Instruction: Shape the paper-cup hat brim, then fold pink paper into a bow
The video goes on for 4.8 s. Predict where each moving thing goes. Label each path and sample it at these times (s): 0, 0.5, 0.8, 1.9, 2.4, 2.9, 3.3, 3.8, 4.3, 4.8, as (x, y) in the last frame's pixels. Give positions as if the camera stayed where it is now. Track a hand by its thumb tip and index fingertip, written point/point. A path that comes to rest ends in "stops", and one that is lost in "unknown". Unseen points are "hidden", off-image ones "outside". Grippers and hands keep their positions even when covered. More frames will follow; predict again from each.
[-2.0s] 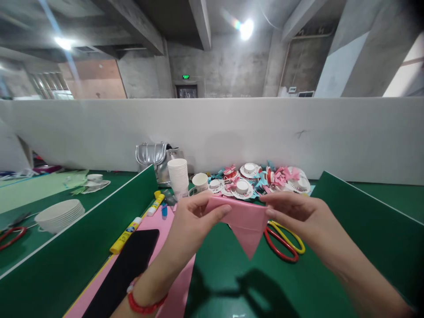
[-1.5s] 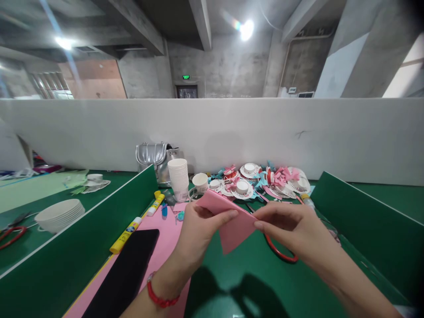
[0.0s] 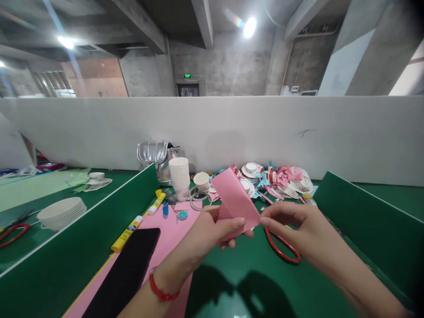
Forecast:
folded pink paper piece: (236, 203) (247, 219) (250, 202) (249, 198) (251, 197) (250, 197) (255, 209) (249, 242) (249, 250) (246, 250)
left hand: (246, 220)/(249, 224) (236, 222)/(229, 225) (238, 204)/(240, 209) (246, 212)/(244, 217) (243, 210)/(242, 213) (240, 216)/(241, 210) (236, 215)/(242, 216) (240, 223)/(249, 225) (233, 217)/(242, 222) (248, 225)/(247, 234)
right hand: (260, 219)/(260, 229) (263, 214)/(270, 193) (263, 205)/(268, 203) (270, 202)/(282, 214) (270, 201)/(288, 207) (270, 200)/(280, 199) (270, 211)/(270, 207) (265, 230)/(259, 227) (262, 230)/(255, 240) (257, 228)/(251, 237)

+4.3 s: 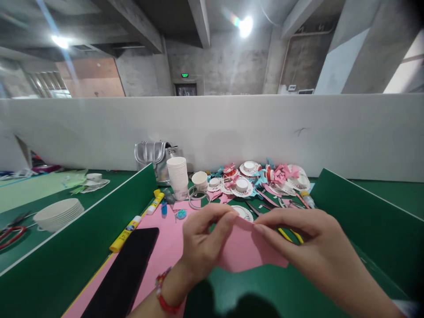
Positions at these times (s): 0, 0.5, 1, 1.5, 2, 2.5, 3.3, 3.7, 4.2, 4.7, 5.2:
folded pink paper piece: (245, 246) (243, 246) (236, 235) (235, 238) (233, 245) (229, 247) (237, 238) (232, 255) (221, 238) (229, 252) (222, 238)
left hand: (230, 215)/(238, 219) (245, 222)/(244, 230) (231, 209)/(233, 219) (233, 212)/(236, 222) (239, 219)/(245, 225) (239, 221)/(246, 224) (236, 225)/(242, 236) (242, 225)/(245, 236) (233, 213)/(217, 233) (238, 218)/(228, 239) (231, 217)/(227, 226)
right hand: (258, 226)/(252, 237) (254, 225)/(248, 234) (256, 216)/(256, 223) (257, 216)/(254, 223) (259, 218)/(257, 224) (263, 217)/(258, 223) (256, 222)/(250, 229) (252, 226)/(249, 234) (250, 216)/(256, 227) (249, 223)/(247, 232) (244, 221)/(243, 228)

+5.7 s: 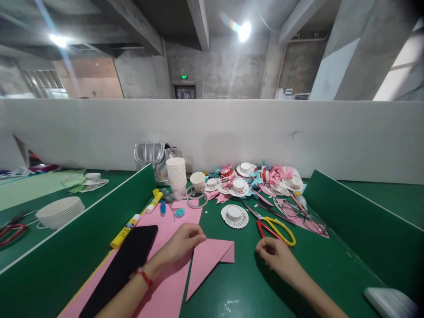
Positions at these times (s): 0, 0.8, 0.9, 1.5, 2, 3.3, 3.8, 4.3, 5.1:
folded pink paper piece: (209, 256) (227, 256) (226, 256) (235, 261) (231, 267) (243, 250) (246, 229) (241, 222) (240, 219)
left hand: (209, 238)/(203, 245) (225, 307)/(233, 277) (223, 315)/(230, 289) (233, 247)/(235, 252) (228, 252)/(230, 260) (205, 240)/(208, 250) unknown
right hand: (256, 251)/(256, 255) (244, 247)/(243, 250) (243, 247)/(243, 248) (241, 250)/(241, 257) (247, 255)/(245, 265) (257, 234)/(258, 243) (267, 223)/(267, 223) (266, 219)/(264, 218) (249, 215)/(250, 220)

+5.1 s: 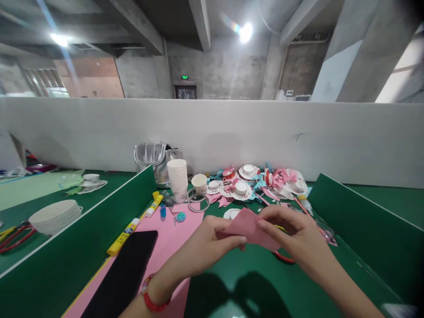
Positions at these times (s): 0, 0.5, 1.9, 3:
folded pink paper piece: (247, 227) (250, 237) (220, 235) (223, 232)
left hand: (246, 240)/(252, 252) (241, 243)/(243, 262) (219, 201)/(220, 203) (206, 194)/(205, 196)
right hand: (258, 223)/(259, 229) (255, 220)/(258, 235) (252, 234)/(242, 224) (254, 220)/(245, 212)

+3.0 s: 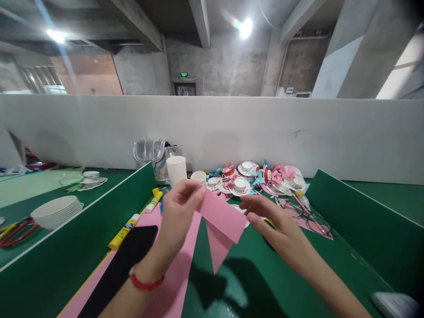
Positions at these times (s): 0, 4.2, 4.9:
folded pink paper piece: (220, 225) (228, 256) (248, 243)
left hand: (203, 189)/(202, 190) (228, 257)/(228, 252) (226, 227)/(229, 232)

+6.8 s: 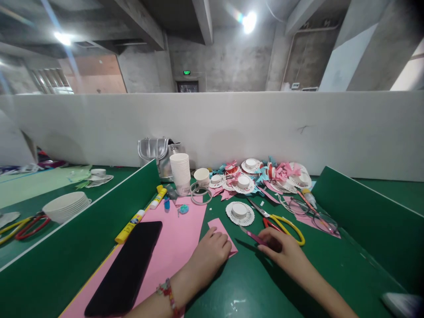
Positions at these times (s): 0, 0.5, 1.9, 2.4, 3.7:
folded pink paper piece: (223, 238) (229, 256) (226, 247) (227, 252) (228, 252)
pink craft knife: (253, 237) (250, 259) (254, 252) (255, 260) (260, 251)
left hand: (230, 248)/(230, 249) (228, 250)/(230, 254) (250, 291)/(248, 247) (255, 317)/(252, 260) outside/(254, 259)
right hand: (259, 245)/(258, 244) (260, 264)/(258, 267) (263, 260)/(261, 263) (263, 261)/(263, 269) (264, 251)/(268, 263)

